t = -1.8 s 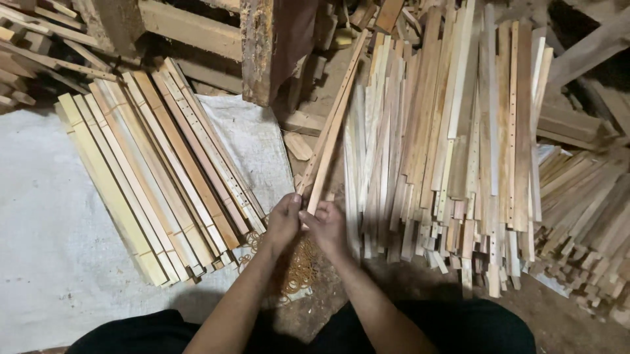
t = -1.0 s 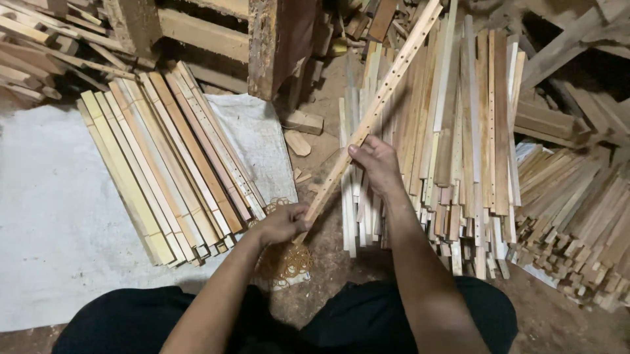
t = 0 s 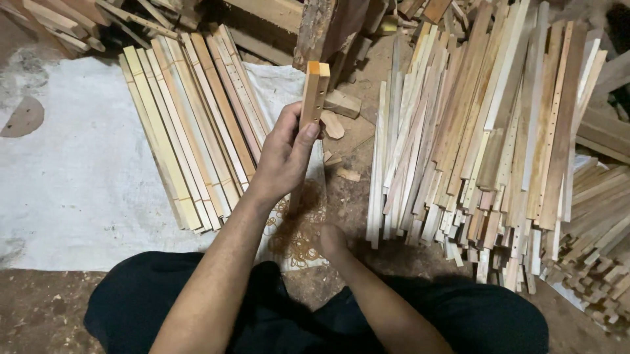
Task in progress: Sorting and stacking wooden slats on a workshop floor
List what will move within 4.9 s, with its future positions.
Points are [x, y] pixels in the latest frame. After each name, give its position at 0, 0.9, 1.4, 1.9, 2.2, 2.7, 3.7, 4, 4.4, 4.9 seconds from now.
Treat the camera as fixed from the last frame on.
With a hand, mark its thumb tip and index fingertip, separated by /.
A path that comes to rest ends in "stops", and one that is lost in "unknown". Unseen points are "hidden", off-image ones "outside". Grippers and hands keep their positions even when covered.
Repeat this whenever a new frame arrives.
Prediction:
pair of drilled wooden slats: [306, 128] [322, 143] [325, 143] [295, 140] [336, 146] [298, 139] [339, 100] [301, 131] [292, 133] [294, 133]
rubber band: hidden [343, 127] [347, 122] [307, 132] [353, 130] [299, 134] hidden hidden hidden hidden
left hand: [312, 125]/[318, 112] [332, 142]/[314, 90] [335, 151]/[342, 132] [302, 136]/[309, 123] [356, 155]/[351, 157] [327, 145]/[307, 104] [326, 137]/[321, 95] [308, 133]/[309, 113] [304, 130]/[307, 120] [308, 126]/[308, 117]
right hand: [311, 236]/[315, 238] [350, 111]/[346, 108] [403, 53]/[381, 57] [366, 155]/[362, 164] [392, 53]/[377, 65] [337, 151]/[332, 141] [326, 163]/[318, 151] [304, 200]/[303, 193] [310, 226]/[310, 231] [319, 189]/[316, 186]

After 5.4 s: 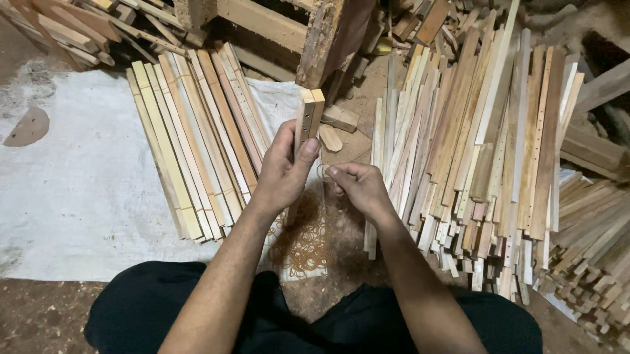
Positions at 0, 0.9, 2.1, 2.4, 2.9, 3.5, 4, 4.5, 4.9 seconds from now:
pair of drilled wooden slats: [303, 146] [318, 153] [337, 163] [320, 151] [314, 147] [261, 139] [247, 135] [246, 131] [249, 127]
rubber band: [324, 172] [334, 138] [347, 155] [311, 167] [306, 153] [233, 93] hidden hidden hidden
left hand: [313, 142]/[314, 130] [321, 150]/[334, 149] [353, 172]/[348, 167] [341, 160]/[322, 126] [320, 154]/[316, 147] [284, 188]/[273, 182] [260, 192]/[261, 190] [257, 182]/[261, 187] [292, 151]/[310, 162]
right hand: [334, 171]/[331, 171] [372, 105]/[362, 114] [387, 81]/[365, 94] [319, 193]/[304, 187] [302, 205]/[302, 198] [282, 220]/[286, 220] [267, 193]/[271, 192] [268, 190]/[265, 184] [311, 192]/[311, 173]

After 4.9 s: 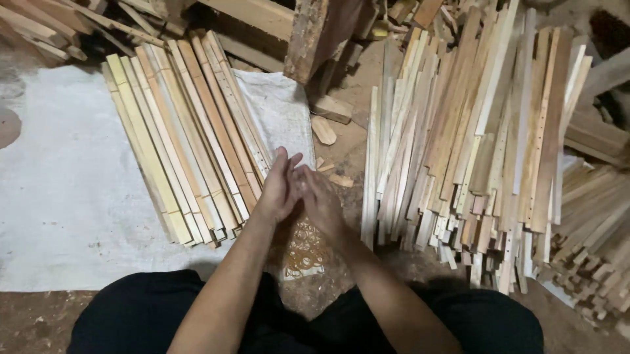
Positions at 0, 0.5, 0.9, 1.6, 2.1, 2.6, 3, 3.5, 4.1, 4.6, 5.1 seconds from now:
pale drilled wooden slat: [381, 162] [381, 162] [389, 162] [345, 141] [344, 147] [348, 135] [343, 123] [313, 102] [295, 136] [296, 148] [294, 147]
pale drilled wooden slat: [371, 167] [371, 167] [371, 167] [371, 167] [375, 158] [349, 113] [344, 121] [321, 99] [306, 132] [306, 143] [302, 143]
left hand: [279, 145]/[300, 154] [336, 170]/[337, 174] [332, 181]/[336, 184] [341, 183]/[342, 186] [334, 179]/[333, 179] [336, 175]/[338, 168] [336, 172]/[337, 165] [321, 128]/[325, 110] [304, 137]/[308, 120] [309, 136]/[312, 121] [303, 135]/[309, 120]
right hand: [303, 185]/[302, 166] [378, 216]/[369, 220] [370, 223]/[378, 224] [366, 221]/[373, 231] [372, 209]/[371, 205] [335, 212]/[336, 201] [319, 230]/[318, 223] [293, 200]/[297, 191] [310, 229]/[311, 231] [310, 235]/[308, 237] [326, 175]/[326, 171]

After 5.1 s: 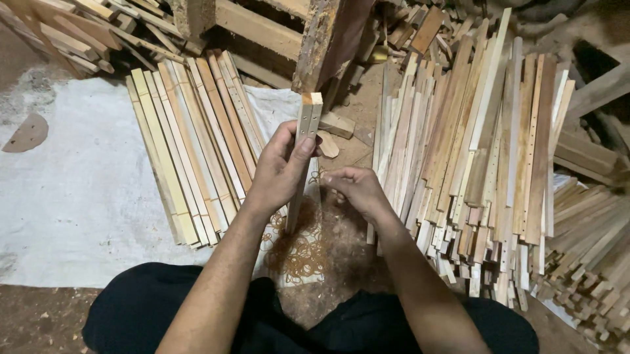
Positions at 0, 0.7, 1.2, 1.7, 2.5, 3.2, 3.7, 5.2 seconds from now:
pale drilled wooden slat: [299, 152] [301, 153] [303, 151] [306, 157] [314, 165] [320, 155] [327, 165] [324, 192]
pale drilled wooden slat: [307, 152] [308, 153] [310, 151] [313, 157] [321, 166] [327, 155] [333, 168] [333, 187]
rubber band: [321, 179] [319, 200] [324, 190] [332, 147] [334, 149] [315, 169] [341, 155] hidden
left hand: [308, 140]/[313, 128] [312, 141]/[317, 129] [311, 142]/[316, 129] [320, 146]/[318, 122] [325, 161]/[307, 113] [336, 159]/[341, 153] [340, 177]/[339, 170] [349, 228]/[368, 197]
right hand: [327, 181]/[327, 179] [328, 200]/[329, 195] [329, 189]/[331, 180] [340, 146]/[341, 142] [345, 144]/[344, 144] [313, 184]/[304, 187] [379, 101]/[367, 108] [346, 212]/[325, 173]

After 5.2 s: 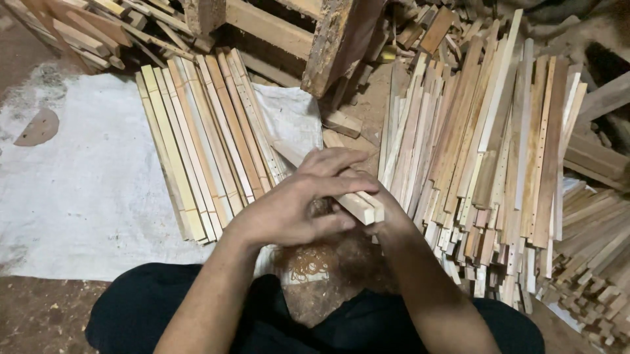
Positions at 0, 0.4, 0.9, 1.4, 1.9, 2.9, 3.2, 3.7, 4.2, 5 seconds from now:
pale drilled wooden slat: [330, 189] [293, 121] [294, 144] [300, 145] [310, 162] [301, 158] [337, 168] [296, 161] [245, 115] [227, 139]
pale drilled wooden slat: [340, 184] [304, 121] [304, 144] [310, 145] [318, 162] [309, 158] [345, 170] [303, 162] [249, 114] [230, 138]
rubber band: hidden hidden hidden [326, 171] [333, 147] [317, 162] [355, 152] [299, 150] [213, 72] [203, 89]
left hand: [354, 226]/[374, 195] [312, 110]/[298, 71] [314, 128]/[310, 111] [317, 133]/[318, 117] [331, 158]/[336, 138] [321, 162]/[320, 143] [361, 174]/[359, 159] [322, 161]/[310, 130] [221, 90]/[219, 84] [251, 195]/[245, 194]
right hand: [351, 210]/[331, 170] [318, 188]/[320, 199] [309, 238]/[308, 240] [326, 182]/[323, 191] [339, 145]/[339, 162] [357, 173]/[355, 177] [378, 87]/[369, 100] [314, 204]/[316, 173] [279, 232]/[280, 220] [250, 207]/[254, 203]

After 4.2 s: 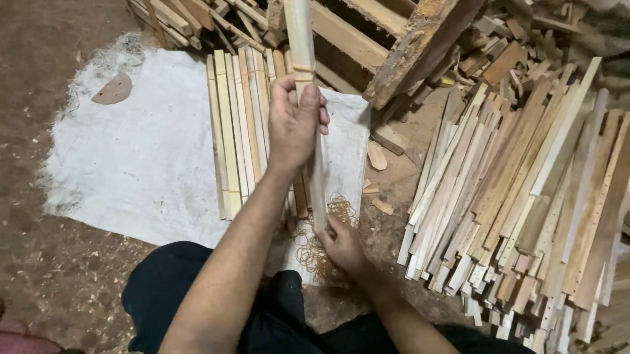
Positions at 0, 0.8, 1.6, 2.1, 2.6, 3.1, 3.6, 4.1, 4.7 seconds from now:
pale drilled wooden slat: [308, 113] [278, 132] [284, 130] stops
pale drilled wooden slat: [312, 113] [281, 132] [287, 131] stops
tan drilled wooden slat: hidden hidden hidden [475, 177] [479, 171] [480, 151] [471, 157] [475, 161] [467, 155]
whitish drilled wooden slat: hidden hidden hidden [446, 184] [446, 184] [446, 184] [463, 166] [464, 160] [455, 152]
rubber band: [303, 69] [268, 82] hidden hidden hidden hidden hidden hidden hidden
left hand: [308, 87]/[303, 80] [289, 190]/[283, 188] [340, 190]/[337, 185] [422, 227]/[418, 220] [417, 225]/[409, 219] [422, 203]/[420, 203] [415, 205]/[417, 210] [415, 212]/[417, 205] [414, 201]/[416, 193]
right hand: [311, 231]/[315, 220] [287, 201]/[290, 198] [342, 208]/[344, 205] [422, 241]/[426, 242] [410, 234]/[414, 234] [414, 220]/[423, 224] [437, 217]/[434, 215] [407, 240]/[413, 223] [386, 243]/[393, 225]

